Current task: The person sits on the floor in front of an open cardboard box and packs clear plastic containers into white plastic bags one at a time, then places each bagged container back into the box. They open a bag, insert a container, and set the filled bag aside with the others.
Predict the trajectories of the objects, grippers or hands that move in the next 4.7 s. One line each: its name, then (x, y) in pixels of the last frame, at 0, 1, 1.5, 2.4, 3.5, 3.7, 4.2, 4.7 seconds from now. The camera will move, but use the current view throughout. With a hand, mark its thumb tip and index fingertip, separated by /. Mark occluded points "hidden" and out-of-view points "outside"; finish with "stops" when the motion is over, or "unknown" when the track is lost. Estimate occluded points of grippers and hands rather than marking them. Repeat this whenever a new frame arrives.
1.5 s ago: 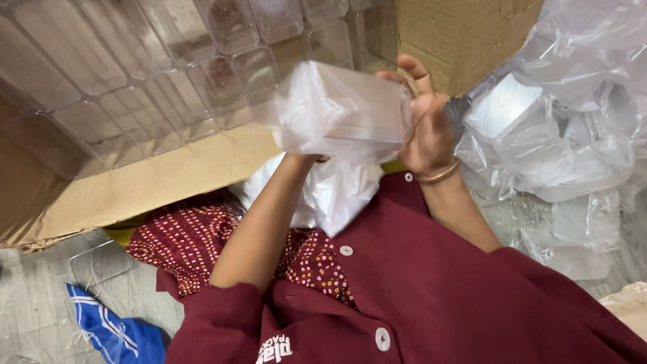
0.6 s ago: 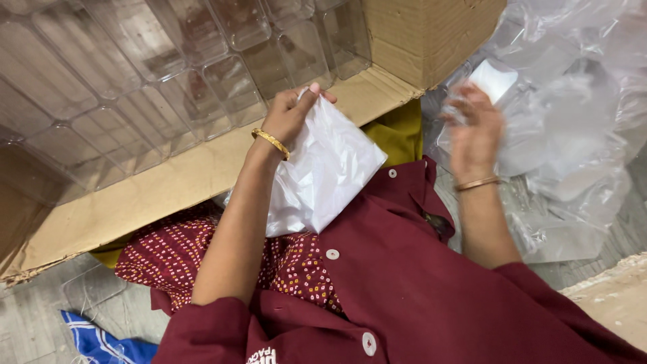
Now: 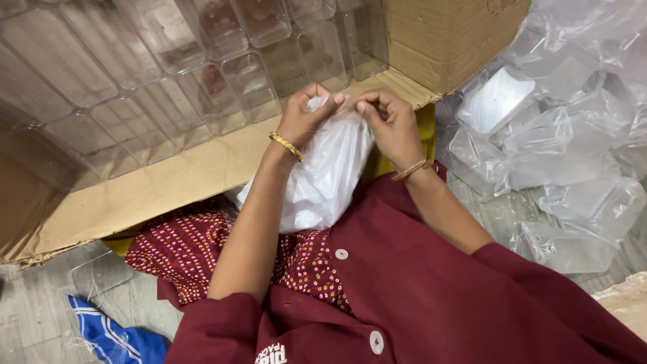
bundle of white plastic bags: (318, 172) (317, 152) (327, 183) (342, 177) (334, 174) (332, 178) (330, 151) (335, 139)
clear plastic container: (323, 56) (327, 65) (381, 125) (463, 95) hidden hidden hidden hidden
thin translucent plastic bag: (344, 142) (336, 90) (393, 186) (461, 85) hidden hidden hidden hidden
thin translucent plastic bag: hidden hidden hidden hidden (356, 147) (351, 147) (371, 84) (359, 76)
left hand: (341, 96)/(331, 105) (297, 37)/(292, 43) (346, 92)/(349, 94) (371, 108)/(363, 94) (351, 100)/(346, 102) (346, 92)/(347, 112) (341, 46)/(327, 51) (339, 42)/(338, 36)
right hand: (361, 107)/(359, 106) (358, 29)/(347, 24) (414, 88)/(406, 88) (478, 138)/(508, 106) (372, 113)/(372, 111) (377, 101)/(374, 100) (374, 24)/(373, 16) (384, 23)/(379, 16)

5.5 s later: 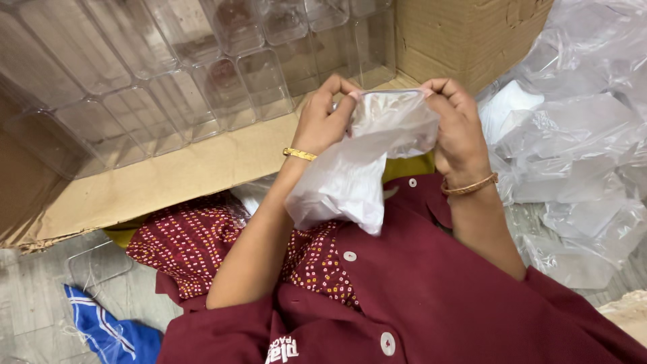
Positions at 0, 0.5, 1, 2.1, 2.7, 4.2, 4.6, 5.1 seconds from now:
bundle of white plastic bags: (339, 190) (335, 191) (346, 172) (338, 176) (332, 172) (328, 174) (332, 174) (322, 176)
clear plastic container: (389, 116) (362, 106) (555, 76) hidden hidden hidden hidden hidden
thin translucent plastic bag: (376, 136) (345, 101) (551, 76) hidden hidden hidden hidden hidden
thin translucent plastic bag: hidden hidden hidden (361, 142) (352, 131) (351, 121) (318, 129) (294, 155)
left hand: (351, 97)/(353, 99) (353, 112)/(356, 109) (352, 98)/(354, 96) (348, 106)/(350, 116) (335, 97)/(335, 107) (323, 97)/(332, 105) (340, 94)/(336, 84) (314, 88)/(327, 86)
right hand: (427, 95)/(423, 93) (422, 96)/(405, 81) (557, 123)/(556, 114) (375, 114)/(370, 112) (375, 112)/(371, 116) outside (414, 79)/(407, 58) (345, 125)/(332, 114)

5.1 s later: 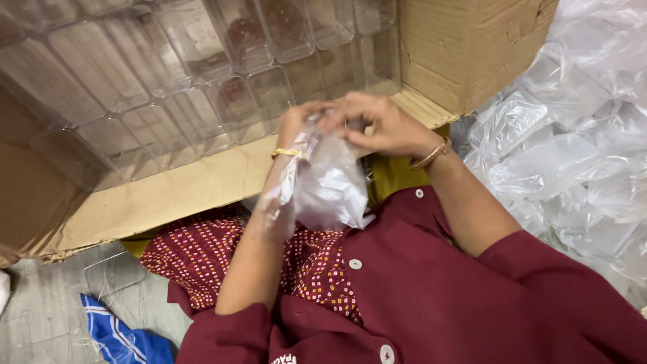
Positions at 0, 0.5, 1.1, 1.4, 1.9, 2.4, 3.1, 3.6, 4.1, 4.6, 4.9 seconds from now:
bundle of white plastic bags: (329, 187) (313, 181) (283, 176) (286, 169) (301, 196) (300, 199) (332, 204) (324, 188) (324, 192) (329, 183) (349, 163)
clear plastic container: (271, 98) (271, 98) (271, 98) (273, 105) (306, 117) (316, 116) (391, 101) hidden hidden hidden hidden
thin translucent plastic bag: (301, 167) (313, 141) (282, 112) (280, 112) (332, 121) (302, 74) (380, 93) hidden hidden hidden hidden
thin translucent plastic bag: hidden hidden hidden hidden hidden hidden hidden hidden (347, 158) (359, 144) (385, 93)
left hand: (320, 102)/(333, 100) (296, 103)/(302, 101) (259, 81)/(249, 83) (252, 80)/(249, 69) (278, 80)/(286, 81) (292, 121)/(299, 124) (347, 116)/(349, 112) (313, 89)/(326, 102) (331, 114)/(335, 109) (323, 80)/(325, 92) (357, 53)/(352, 53)
right hand: (351, 138)/(338, 128) (312, 114)/(309, 109) (298, 57)/(297, 57) (285, 57)/(285, 55) (330, 74)/(325, 78) (329, 105)/(329, 99) (415, 127)/(444, 92) (568, 115)/(595, 109) (358, 126)/(354, 125) (407, 79)/(401, 88) (392, 30)/(392, 28)

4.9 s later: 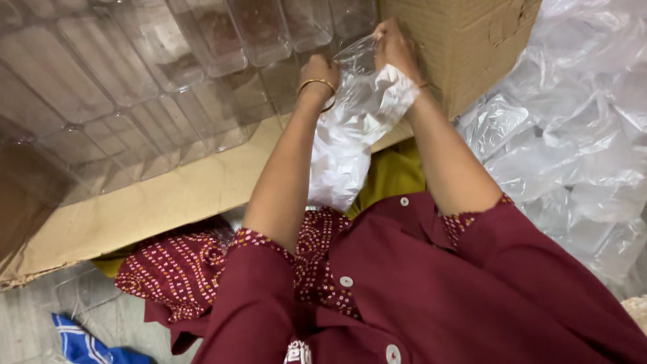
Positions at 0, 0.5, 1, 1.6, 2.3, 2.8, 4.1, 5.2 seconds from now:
bundle of white plastic bags: (337, 165) (295, 195) (338, 214) (194, 218) (219, 199) (181, 201) (207, 207) (217, 219)
clear plastic container: (359, 63) (339, 108) (370, 128) (355, 150) (330, 140) (279, 126) (297, 136) (291, 146)
thin translucent plastic bag: (372, 93) (345, 148) (379, 193) (235, 179) (293, 186) (261, 168) (290, 192) (288, 200)
left hand: (342, 51)/(336, 51) (313, 86)/(304, 97) (346, 144)/(338, 144) (198, 153)/(195, 144) (306, 157)/(313, 105) (256, 136)/(255, 84) (286, 164)/(291, 96) (302, 170)/(296, 105)
right hand: (378, 28)/(378, 25) (355, 88)/(364, 64) (380, 118)/(379, 88) (338, 145)/(354, 102) (316, 131)/(309, 91) (329, 146)/(333, 108) (321, 165)/(319, 92) (317, 180)/(310, 106)

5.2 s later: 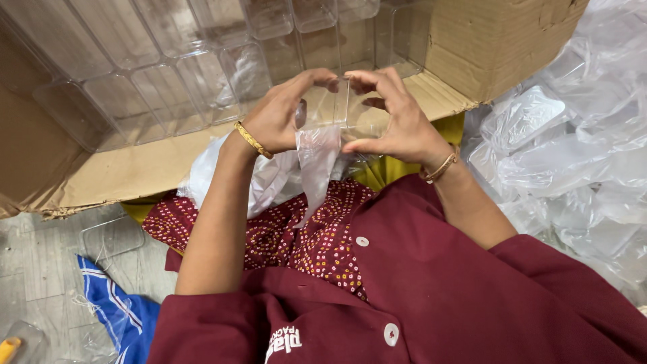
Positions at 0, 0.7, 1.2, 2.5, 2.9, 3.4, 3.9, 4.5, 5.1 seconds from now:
bundle of white plastic bags: (248, 177) (247, 180) (251, 179) (284, 167) (292, 162) (282, 182) (297, 164) (345, 150) (332, 180)
clear plastic container: (329, 111) (332, 114) (332, 112) (411, 41) (411, 41) (411, 41) (411, 41) (400, 50) (416, 88)
thin translucent plastic bag: (316, 167) (316, 169) (323, 179) (356, 102) (368, 97) (371, 122) (376, 131) (387, 71) (391, 119)
left hand: (333, 138)/(334, 75) (332, 147)/(340, 82) (327, 152)/(337, 74) (337, 84)/(330, 75) (346, 82)/(349, 83) (304, 122)/(310, 126) (341, 75)/(334, 84) (397, 39)/(372, 23) (382, 61)/(389, 58)
right hand: (346, 151)/(348, 76) (350, 156)/(351, 81) (350, 154)/(351, 76) (399, 87)/(439, 57) (387, 97)/(366, 70) (384, 81)/(381, 75) (396, 69)/(389, 84) (428, 31)/(427, 5) (449, 71)/(442, 58)

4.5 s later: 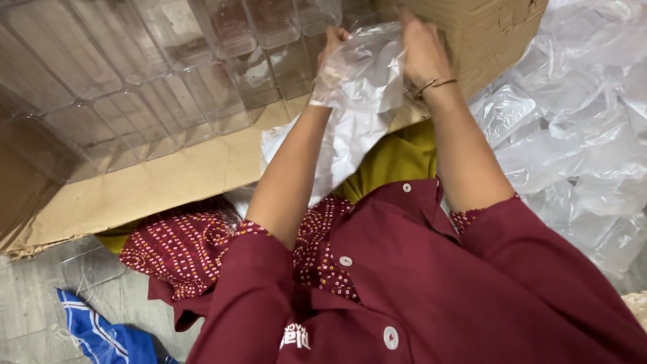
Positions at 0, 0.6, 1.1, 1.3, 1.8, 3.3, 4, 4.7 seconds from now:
bundle of white plastic bags: (329, 157) (316, 190) (313, 200) (310, 201) (316, 193) (322, 169) (332, 160) (326, 161)
clear plastic container: (374, 56) (390, 95) (387, 107) (377, 105) (357, 93) hidden hidden hidden
thin translucent plastic bag: (364, 76) (371, 125) (362, 128) (359, 124) (347, 75) hidden hidden hidden
thin translucent plastic bag: hidden hidden hidden hidden hidden (356, 139) (376, 115) (363, 105)
left hand: (371, 43)/(346, 28) (356, 67)/(363, 64) (354, 81)/(355, 81) (348, 93)/(348, 94) (364, 112)/(367, 105) (338, 92)/(342, 83) (342, 48)/(328, 67) (348, 48)/(344, 49)
right hand: (402, 33)/(398, 7) (424, 73)/(417, 61) (423, 79)/(413, 79) (416, 88)/(411, 85) (405, 95)/(399, 76) (370, 111)/(365, 107) (441, 46)/(433, 58) (403, 49)/(388, 23)

